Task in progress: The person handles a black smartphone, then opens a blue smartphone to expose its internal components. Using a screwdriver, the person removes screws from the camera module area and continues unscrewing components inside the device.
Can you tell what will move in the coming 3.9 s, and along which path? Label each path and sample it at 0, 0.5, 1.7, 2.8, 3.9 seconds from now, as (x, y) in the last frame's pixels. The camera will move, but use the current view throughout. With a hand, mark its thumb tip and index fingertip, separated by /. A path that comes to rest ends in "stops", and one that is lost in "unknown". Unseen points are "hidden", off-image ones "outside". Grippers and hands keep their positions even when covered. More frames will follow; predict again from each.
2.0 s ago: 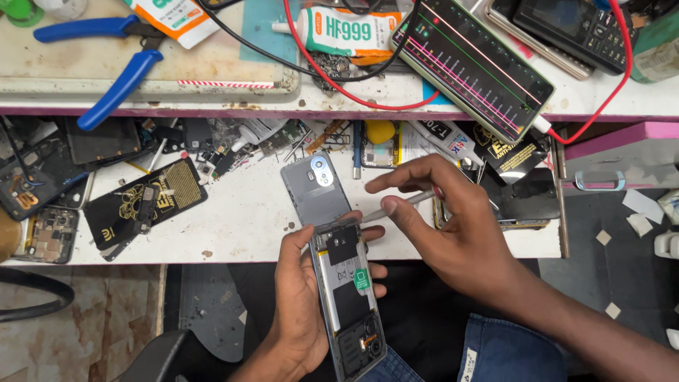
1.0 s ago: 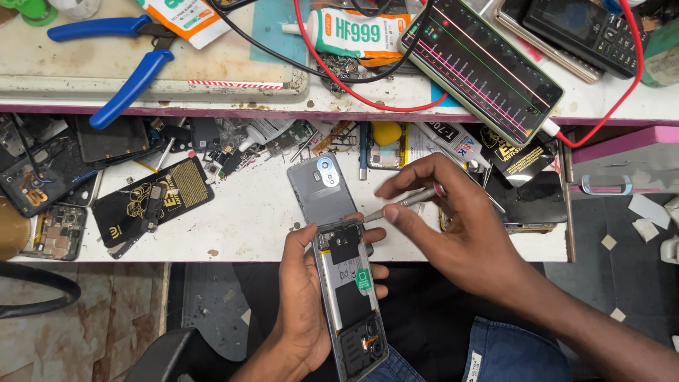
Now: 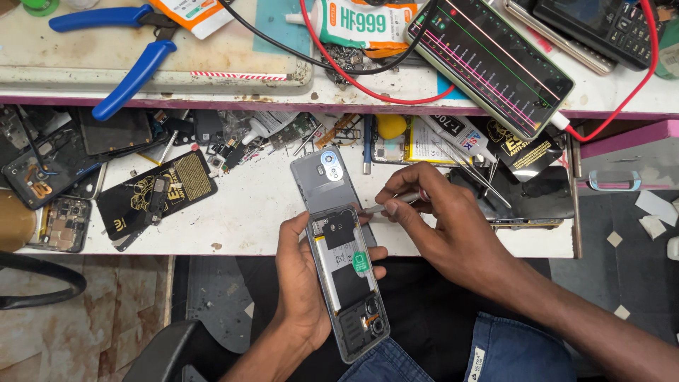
silver precision screwdriver with red cap: (395, 204) (401, 206) (395, 213) (398, 224) (401, 215)
right hand: (391, 205)/(391, 192) (399, 206)/(400, 190) (388, 220)/(395, 206) (394, 240)/(389, 214) (392, 223)/(393, 196)

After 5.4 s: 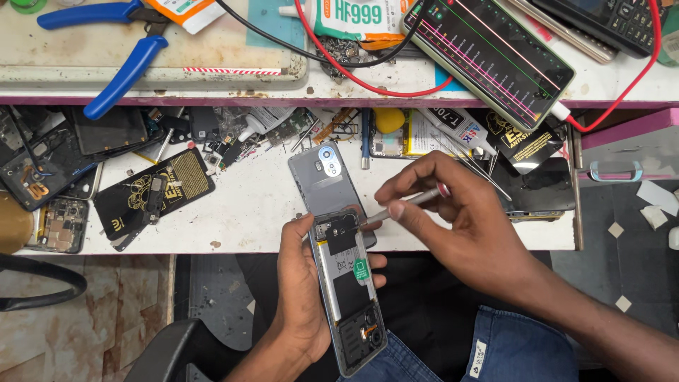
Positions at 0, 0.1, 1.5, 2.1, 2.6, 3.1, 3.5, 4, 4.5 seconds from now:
opened smartphone with exposed internals: (349, 291) (349, 290) (332, 289) (331, 288) (354, 293) stops
silver precision screwdriver with red cap: (402, 206) (405, 204) (404, 214) (400, 188) (410, 222) (406, 230) (406, 227) (406, 238) (402, 217)
left hand: (303, 217)/(364, 212) (302, 216)/(364, 212) (288, 217)/(345, 215) (286, 212)/(343, 212) (306, 215)/(384, 209) (308, 218)/(383, 213) (311, 218)/(383, 212) (311, 216)/(379, 216) (312, 220)/(379, 229)
right hand: (396, 209)/(399, 193) (400, 202)/(401, 187) (387, 222)/(393, 215) (393, 190)/(390, 189) (402, 227)/(429, 196) (395, 238)/(425, 215) (391, 236)/(424, 214) (388, 253)/(400, 239) (392, 237)/(391, 208)

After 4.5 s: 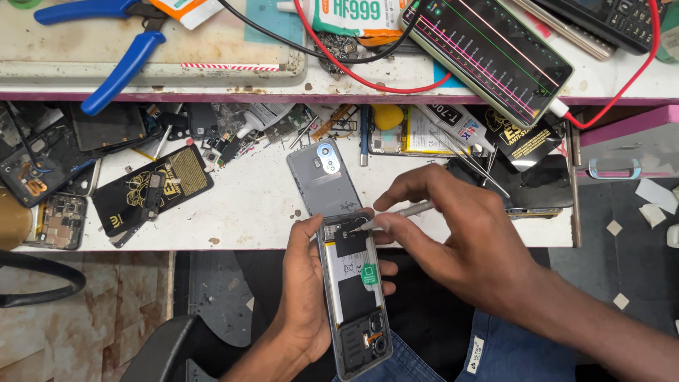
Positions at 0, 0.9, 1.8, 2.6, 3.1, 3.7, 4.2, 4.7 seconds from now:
opened smartphone with exposed internals: (354, 295) (354, 296) (354, 297) (348, 285) (325, 278) (352, 289) (357, 294) (361, 300)
silver precision screwdriver with red cap: (400, 214) (402, 210) (406, 207) (394, 200) (405, 189) (406, 215) (405, 215) (406, 231)
left hand: (311, 218)/(378, 227) (312, 219)/(376, 222) (312, 218)/(376, 220) (298, 216)/(362, 213) (277, 211)/(337, 210) (307, 214)/(378, 223) (315, 218)/(386, 231) (320, 224)/(382, 239)
right hand: (390, 234)/(389, 205) (403, 208)/(404, 188) (410, 197)/(414, 186) (394, 192)/(398, 181) (408, 177)/(414, 168) (399, 217)/(418, 192) (393, 221)/(412, 197) (390, 246)/(399, 232)

